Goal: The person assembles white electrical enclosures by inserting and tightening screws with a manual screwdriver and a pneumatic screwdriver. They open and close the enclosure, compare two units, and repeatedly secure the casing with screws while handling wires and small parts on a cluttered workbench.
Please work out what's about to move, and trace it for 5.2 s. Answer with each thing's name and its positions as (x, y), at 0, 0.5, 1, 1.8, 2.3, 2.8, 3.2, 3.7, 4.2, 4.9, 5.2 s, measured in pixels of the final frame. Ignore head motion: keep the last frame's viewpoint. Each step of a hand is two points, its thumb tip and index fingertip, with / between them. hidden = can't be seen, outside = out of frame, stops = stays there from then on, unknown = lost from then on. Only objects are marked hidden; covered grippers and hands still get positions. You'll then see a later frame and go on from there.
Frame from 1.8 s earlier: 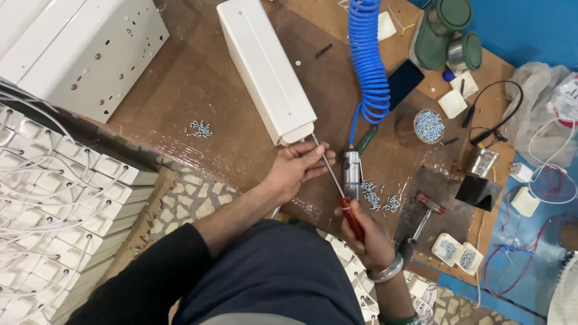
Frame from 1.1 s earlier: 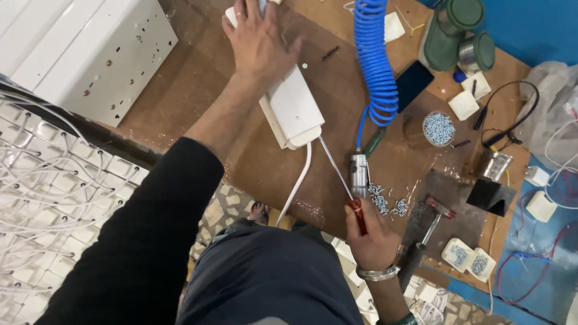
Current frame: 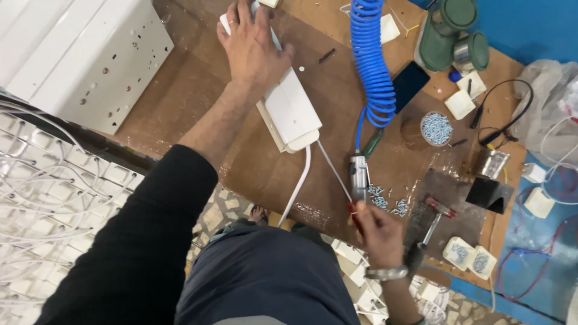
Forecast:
red-handled screwdriver: (350, 200) (343, 209) (340, 221) (340, 211) (333, 208) (315, 220) (308, 214) (304, 219) (307, 220) (296, 226) (291, 224)
white enclosure with end cap: (276, 87) (253, 120) (264, 131) (269, 104) (264, 101) (255, 78) (255, 78) (255, 78) (258, 90) (256, 100) (252, 100)
left hand: (286, 48)/(267, 14) (433, 101)/(433, 60) (447, 90)/(447, 51) (271, 59)/(259, 38) (265, 60)/(251, 34) (247, 152)/(249, 149) (276, 162)/(288, 160) (268, 163)/(270, 164) (276, 75)/(265, 50) (245, 38)/(225, 33) (240, 37)/(225, 34)
right hand: (359, 207)/(353, 209) (354, 213)/(339, 224) (348, 231)/(339, 241) (346, 222)/(340, 222) (342, 216)/(334, 218) (322, 231)/(317, 231) (315, 223)/(308, 230) (306, 225)/(304, 230) (312, 234)/(311, 232) (303, 230)/(297, 234) (289, 235)/(295, 229)

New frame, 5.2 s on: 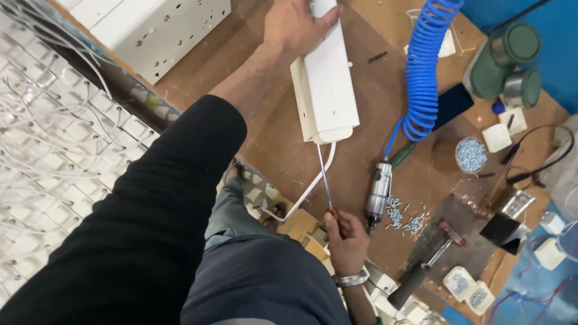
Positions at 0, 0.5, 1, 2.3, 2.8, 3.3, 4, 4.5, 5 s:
white enclosure with end cap: (325, 77) (322, 75) (321, 74) (322, 71) (328, 71) (331, 74) (326, 72) (320, 71) (320, 62)
left hand: (338, 10)/(318, 3) (334, 10)/(313, 5) (335, 8)/outside (330, 9)/outside (328, 9)/outside (327, 17)/outside (322, 12)/outside (320, 11)/outside (276, 22)/(271, 16)
right hand: (328, 218)/(332, 213) (341, 212)/(331, 217) (342, 211)/(327, 218) (331, 213)/(320, 216) (331, 219)/(334, 215) (349, 215)/(337, 223) (338, 219)/(336, 216) (340, 217)/(322, 224) (325, 216)/(333, 217)

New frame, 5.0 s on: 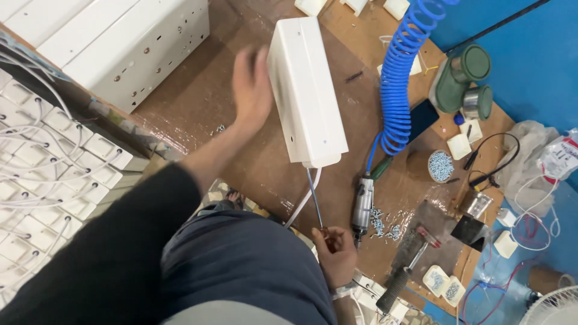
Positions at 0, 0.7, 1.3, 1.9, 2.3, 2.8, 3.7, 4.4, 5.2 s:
red-handled screwdriver: (322, 226) (320, 227) (320, 222) (318, 221) (318, 220) (322, 222) (323, 225) (325, 214) (328, 202)
white enclosure with black terminal block: (149, 52) (149, 52) (149, 52) (149, 52) (149, 52) (149, 52) (149, 52) (149, 52) (146, 84)
left hand: (262, 53)/(256, 47) (315, 174)/(320, 177) (311, 169)/(315, 177) (310, 170)/(318, 177) (310, 169)/(317, 176) (309, 169)/(318, 174) (309, 168)/(320, 175) (269, 172)/(268, 159) (184, 82)/(156, 33)
right hand: (316, 232)/(324, 231) (329, 238)/(312, 243) (325, 233)/(320, 231) (328, 232)/(318, 224) (317, 231)/(329, 218) (323, 232)/(334, 224) (321, 235)/(332, 227) unknown

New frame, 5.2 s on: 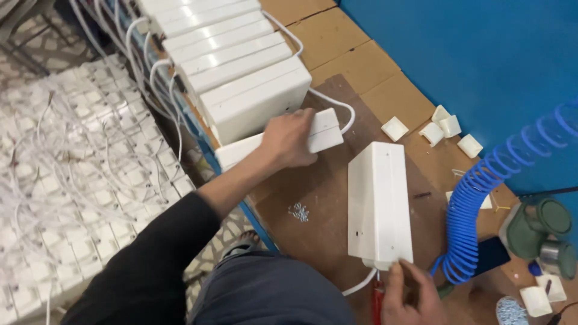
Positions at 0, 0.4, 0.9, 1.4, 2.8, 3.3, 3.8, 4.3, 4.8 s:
white enclosure with black terminal block: (278, 144) (312, 149) (306, 157) (316, 164) (293, 177) (292, 170) stops
left hand: (309, 151)/(307, 118) (283, 175)/(278, 125) (289, 181)/(279, 133) (294, 185)/(281, 136) (282, 215)/(273, 149) (276, 217)/(267, 148) (272, 219)/(262, 149) stops
right hand: (394, 267)/(404, 262) (322, 161)/(366, 131) (317, 123)/(340, 96) (368, 173)/(367, 183) (352, 128)/(321, 121) (344, 124)/(315, 117) (343, 127)/(317, 119) (340, 122)/(312, 114) (339, 124)/(314, 115)

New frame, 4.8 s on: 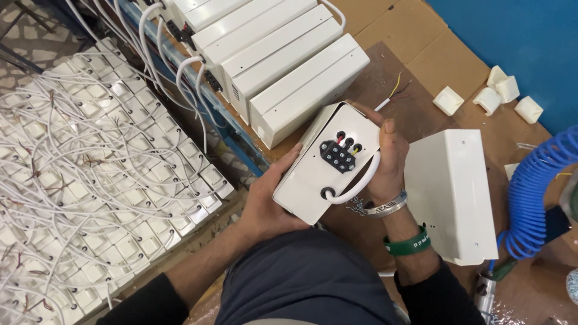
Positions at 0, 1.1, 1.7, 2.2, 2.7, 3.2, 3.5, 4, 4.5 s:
white enclosure with black terminal block: (327, 163) (332, 161) (346, 179) (344, 181) (344, 180) (330, 182) (333, 179) (333, 185) (334, 184)
white enclosure with black terminal block: (309, 89) (309, 89) (309, 89) (302, 94) (301, 105) (277, 131) (295, 98) (298, 131) (299, 131)
left hand: (316, 222)/(298, 151) (313, 218)/(297, 148) (296, 141)/(308, 104) (347, 94)/(342, 53) (292, 138)/(265, 75) (269, 175)/(234, 116) (287, 149)/(245, 89) (287, 179)/(248, 133) (288, 178)/(249, 134)
right hand: (391, 121)/(355, 107) (397, 123)/(363, 108) (399, 147)/(374, 126) (395, 148)/(373, 130) (390, 148)/(368, 128) (378, 146)/(358, 127) (380, 147)/(360, 127) (378, 150)/(358, 129) (380, 152)/(359, 129)

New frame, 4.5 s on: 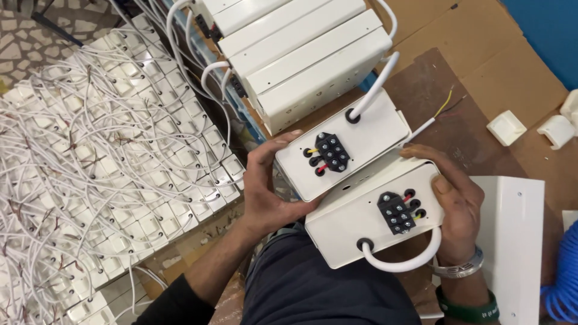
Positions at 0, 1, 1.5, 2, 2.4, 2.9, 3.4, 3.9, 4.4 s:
left hand: (322, 193)/(286, 143) (323, 197)/(287, 147) (324, 196)/(292, 141) (322, 191)/(295, 134) stops
right hand: (437, 183)/(414, 150) (442, 188)/(419, 152) (446, 186)/(422, 152) (445, 177)/(423, 147) (448, 177)/(422, 147) stops

